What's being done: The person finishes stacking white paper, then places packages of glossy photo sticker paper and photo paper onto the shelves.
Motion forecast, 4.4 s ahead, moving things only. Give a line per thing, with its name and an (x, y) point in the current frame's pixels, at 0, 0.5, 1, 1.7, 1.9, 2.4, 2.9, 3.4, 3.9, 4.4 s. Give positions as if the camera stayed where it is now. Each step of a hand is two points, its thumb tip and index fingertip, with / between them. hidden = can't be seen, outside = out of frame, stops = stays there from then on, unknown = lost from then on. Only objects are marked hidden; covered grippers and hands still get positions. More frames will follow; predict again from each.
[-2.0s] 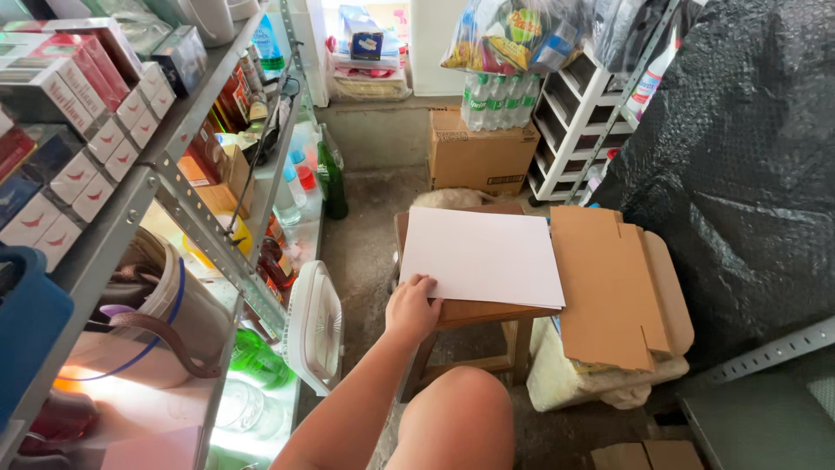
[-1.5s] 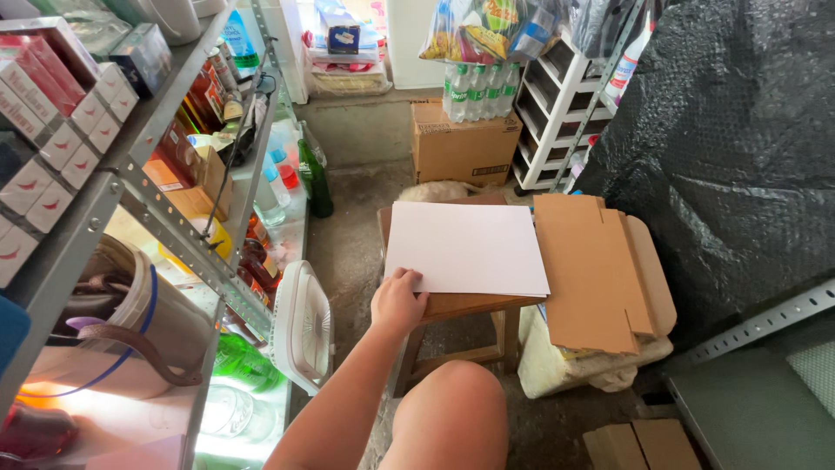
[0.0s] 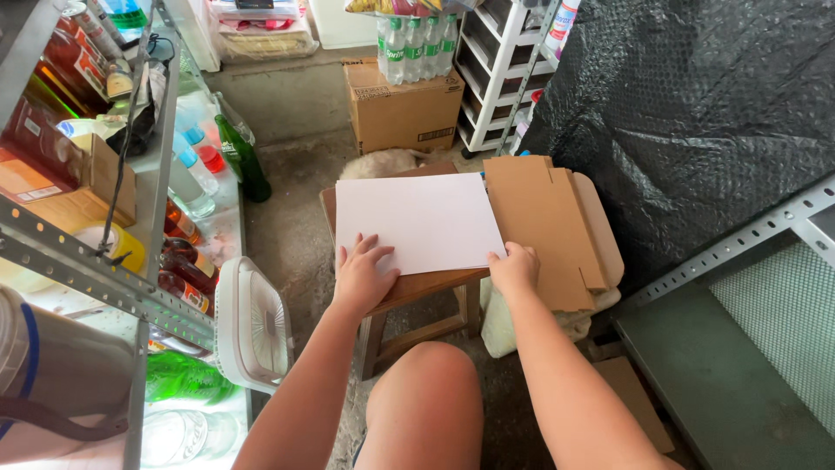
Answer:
left hand: (398, 281)/(394, 259) (412, 285)/(398, 257) (430, 278)/(419, 261) (470, 258)/(475, 272) (462, 258)/(467, 274) (409, 271)/(414, 279) (343, 262)/(321, 255) (342, 260)/(340, 261) (348, 265)/(330, 245) (347, 264)/(330, 247)
right hand: (484, 257)/(505, 246) (505, 256)/(504, 248) (505, 257)/(509, 242) (500, 253)/(512, 236) (502, 253)/(512, 236) (501, 255)/(510, 237) (499, 248)/(509, 235) (500, 246)/(507, 232) (493, 254)/(500, 237) (499, 247)/(501, 238)

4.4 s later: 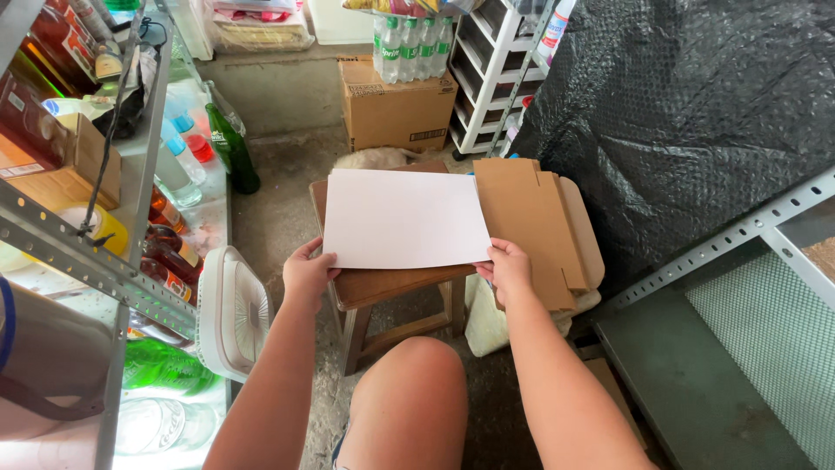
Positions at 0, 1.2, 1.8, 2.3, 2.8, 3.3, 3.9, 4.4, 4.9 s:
white paper sheet: (404, 219) (406, 217) (507, 207) (721, 254) outside outside outside outside outside
left hand: (337, 257)/(320, 240) (336, 254)/(321, 231) (404, 235)/(398, 208) (559, 263)/(563, 213) (818, 304)/(816, 224) outside outside outside outside
right hand: (488, 247)/(490, 239) (487, 253)/(492, 238) (605, 285)/(610, 267) outside outside outside outside outside outside

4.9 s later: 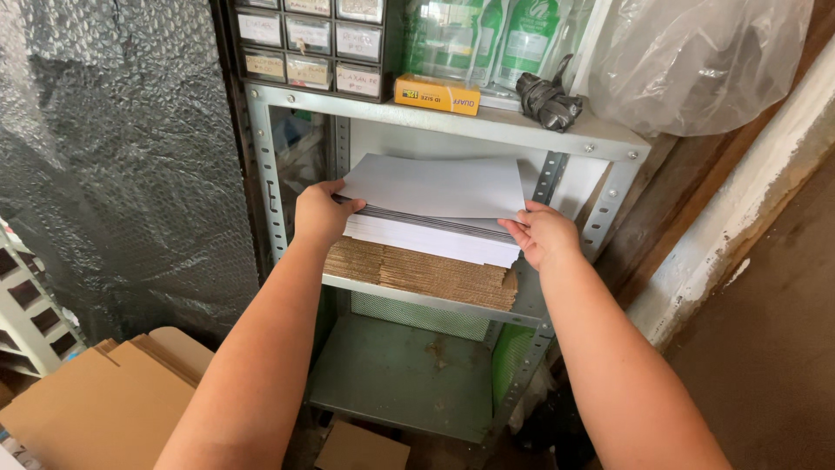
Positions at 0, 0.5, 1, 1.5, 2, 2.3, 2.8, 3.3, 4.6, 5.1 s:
left hand: (368, 209)/(346, 190) (367, 210)/(347, 194) (360, 205)/(351, 194) (392, 257)/(400, 214) (384, 255)/(401, 215) (380, 253)/(399, 215) (375, 259)/(397, 218) (340, 363)/(334, 320) outside outside
right hand: (519, 214)/(525, 206) (512, 225)/(521, 214) (510, 243)/(509, 239) (474, 257)/(482, 233) (464, 264)/(483, 234) (459, 268)/(483, 236) (460, 272)/(485, 237) (463, 277)/(489, 237) outside outside

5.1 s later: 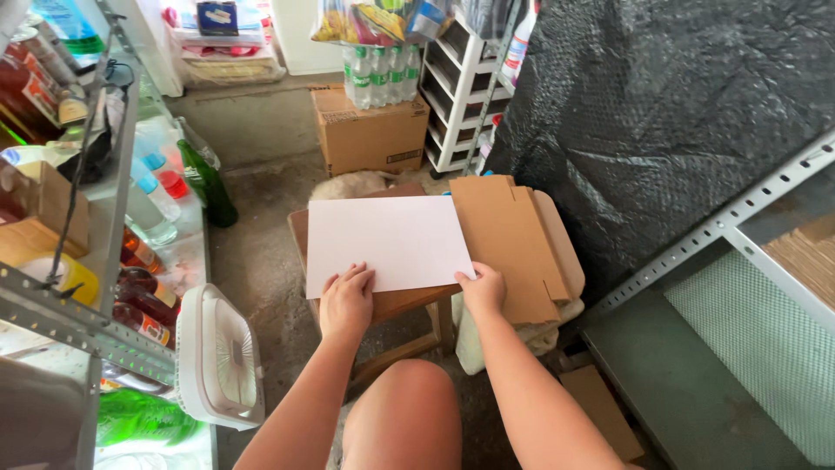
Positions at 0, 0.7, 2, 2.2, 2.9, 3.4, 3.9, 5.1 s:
white paper sheet: (388, 243) (389, 244) (390, 245) (391, 244) (393, 244) (393, 245) (394, 244) (502, 253)
left hand: (377, 281)/(377, 272) (377, 285)/(375, 274) (378, 289)/(369, 272) (362, 293)/(325, 268) (332, 288)/(310, 268) (329, 286)/(311, 262) (330, 285)/(310, 262) (397, 280)/(396, 246)
right hand: (449, 273)/(468, 261) (452, 275)/(470, 263) (457, 281)/(469, 267) (455, 283)/(471, 270) (472, 273)/(477, 264) (472, 273)/(477, 261) (475, 271)/(476, 261) (591, 313)/(590, 295)

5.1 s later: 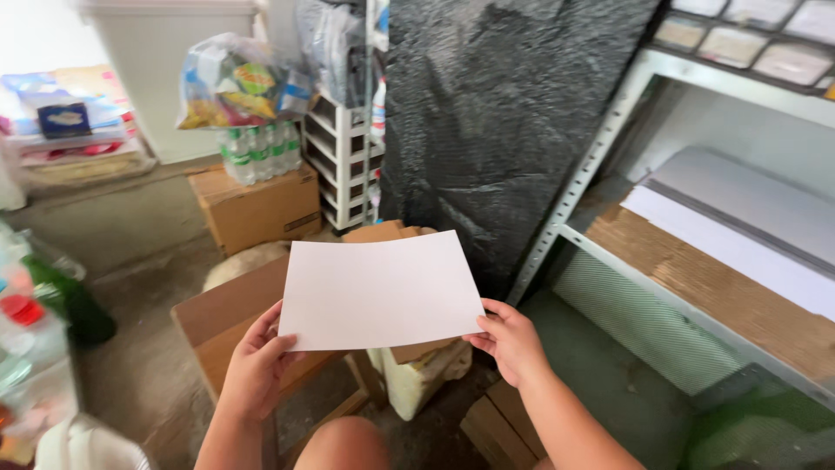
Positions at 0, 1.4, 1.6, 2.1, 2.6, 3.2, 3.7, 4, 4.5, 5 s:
white paper sheet: (380, 292) (778, 206) (792, 195) (798, 190) (775, 205) (773, 207) (771, 209) (776, 213) (756, 203) (756, 203)
left hand: (294, 345)/(290, 311) (674, 230)/(643, 174) (686, 208)/(655, 160) (709, 193)/(675, 157) (697, 203)/(668, 175) (695, 202)/(678, 179) (689, 198)/(681, 181) (690, 196)/(685, 181) (702, 256)/(740, 218) (678, 255)/(736, 221)
right hand: (481, 325)/(478, 310) outside outside outside outside outside outside outside (811, 307)/(829, 269) (779, 297)/(822, 270)

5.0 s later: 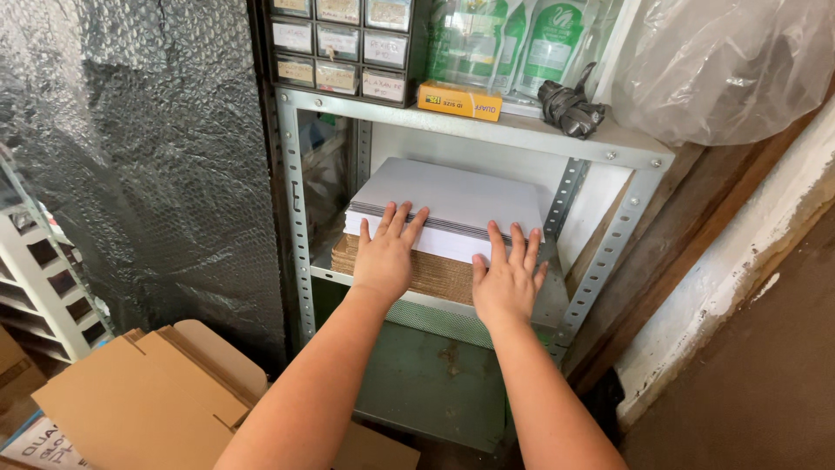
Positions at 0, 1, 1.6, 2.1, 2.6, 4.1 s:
stack of flat brown cardboard: (141, 399) (141, 399) (141, 399) (141, 399) (92, 450) (115, 453)
left hand: (400, 260)/(427, 216) (402, 280)/(412, 232) outside/(232, 460) outside outside (186, 463)/outside
right hand: (479, 265)/(493, 233) (476, 275)/(496, 235) (486, 275)/(508, 237) (351, 336)/(361, 310) (258, 412)/(285, 391) (275, 407)/(289, 395)

